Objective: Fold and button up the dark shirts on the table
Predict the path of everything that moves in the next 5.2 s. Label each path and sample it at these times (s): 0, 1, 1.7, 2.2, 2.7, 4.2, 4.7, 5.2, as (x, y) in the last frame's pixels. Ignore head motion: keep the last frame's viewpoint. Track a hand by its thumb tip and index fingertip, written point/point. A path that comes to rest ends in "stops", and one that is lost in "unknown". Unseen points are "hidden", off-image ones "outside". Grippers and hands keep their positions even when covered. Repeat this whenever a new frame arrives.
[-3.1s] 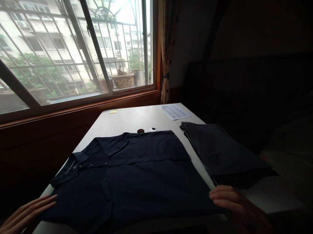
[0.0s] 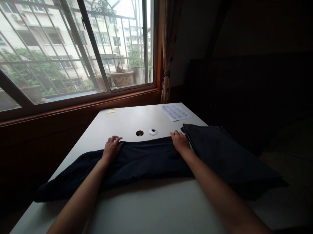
dark navy shirt: (133, 161) (133, 163) (132, 165) (130, 168) stops
left hand: (122, 143)/(123, 139) (113, 157)/(117, 149) (85, 186)/(100, 179) (93, 182)/(101, 168) (115, 160)/(116, 150) (132, 151)/(132, 142) (120, 147)/(119, 139) (92, 156)/(93, 147)
right hand: (174, 137)/(170, 135) (171, 149)/(168, 142) unknown

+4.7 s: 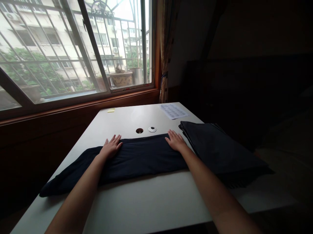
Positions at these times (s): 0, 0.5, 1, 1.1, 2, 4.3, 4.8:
dark navy shirt: (133, 159) (133, 159) (133, 159) (133, 159) (133, 158) (134, 165) (128, 173)
left hand: (121, 143)/(120, 136) (94, 151)/(95, 144) (90, 156)/(93, 145) (92, 160)/(96, 149) (82, 159)/(83, 151) unknown

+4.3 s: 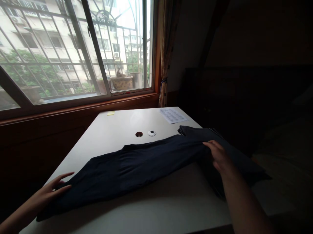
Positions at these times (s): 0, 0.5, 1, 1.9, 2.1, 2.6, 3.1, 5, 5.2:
dark navy shirt: (134, 169) (132, 176) (113, 175) (138, 175) (147, 172) (148, 172) (148, 172) (145, 177) (145, 177)
right hand: (202, 143)/(206, 145) (169, 126)/(174, 128) (77, 192)/(82, 173) (167, 150)/(163, 139) (174, 143)/(168, 138) (155, 206)/(147, 191) (160, 197)/(152, 197) (137, 227)/(136, 223) outside/(135, 228)

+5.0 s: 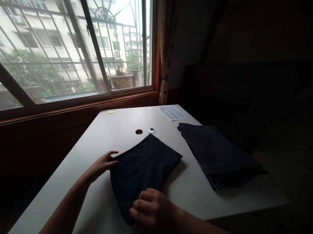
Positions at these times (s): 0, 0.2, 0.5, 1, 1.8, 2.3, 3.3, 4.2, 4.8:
left hand: (119, 160)/(119, 153) (118, 160)/(118, 154) (136, 161)/(140, 154) (145, 173)/(145, 159) (151, 213)/(159, 185) (151, 212)/(159, 184) (136, 167)/(134, 155) (154, 202)/(158, 178) (140, 212)/(148, 194)
right hand: (135, 217)/(134, 214) (132, 233)/(134, 219) (149, 174)/(144, 168) (166, 159)/(166, 148) (146, 154)/(142, 144) (148, 141)/(148, 133) (151, 142)/(148, 137) (152, 139)/(153, 133) (163, 139)/(161, 137)

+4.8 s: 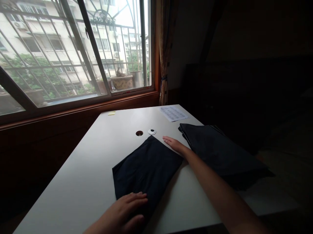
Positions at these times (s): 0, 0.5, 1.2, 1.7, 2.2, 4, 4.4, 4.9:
dark navy shirt: (144, 173) (146, 176) (144, 182) (144, 180) (149, 184) (220, 145) (223, 142) (228, 152)
left hand: (141, 217)/(149, 199) (135, 157)/(136, 150) (133, 164)/(131, 153) (127, 165)/(120, 154) (138, 169)/(130, 151) (200, 137)/(186, 135) (204, 135)/(191, 131) (213, 152)/(211, 145)
right hand: (164, 140)/(162, 138) (181, 159)/(179, 151) (164, 168)/(166, 155) (156, 155)/(157, 141) (162, 174)/(164, 156) (230, 131)/(231, 124) (234, 135)/(233, 127) (237, 142)/(237, 136)

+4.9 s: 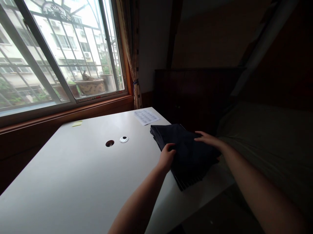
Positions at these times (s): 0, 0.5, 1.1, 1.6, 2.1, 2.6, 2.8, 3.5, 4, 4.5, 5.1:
left hand: (176, 152)/(175, 145) (175, 164)/(179, 160) (121, 168)/(126, 164) (120, 170)/(124, 166) (121, 171)/(124, 167) (121, 172)/(125, 169) stops
right hand: (194, 138)/(195, 132) (191, 141)/(189, 133) (150, 142)/(150, 132) (160, 130)/(162, 125) (161, 132)/(163, 126) (149, 138)/(150, 131) (150, 134)/(152, 128) (173, 128)/(176, 126) (166, 133)/(167, 128) (159, 150)/(157, 141) (187, 149)/(188, 141)

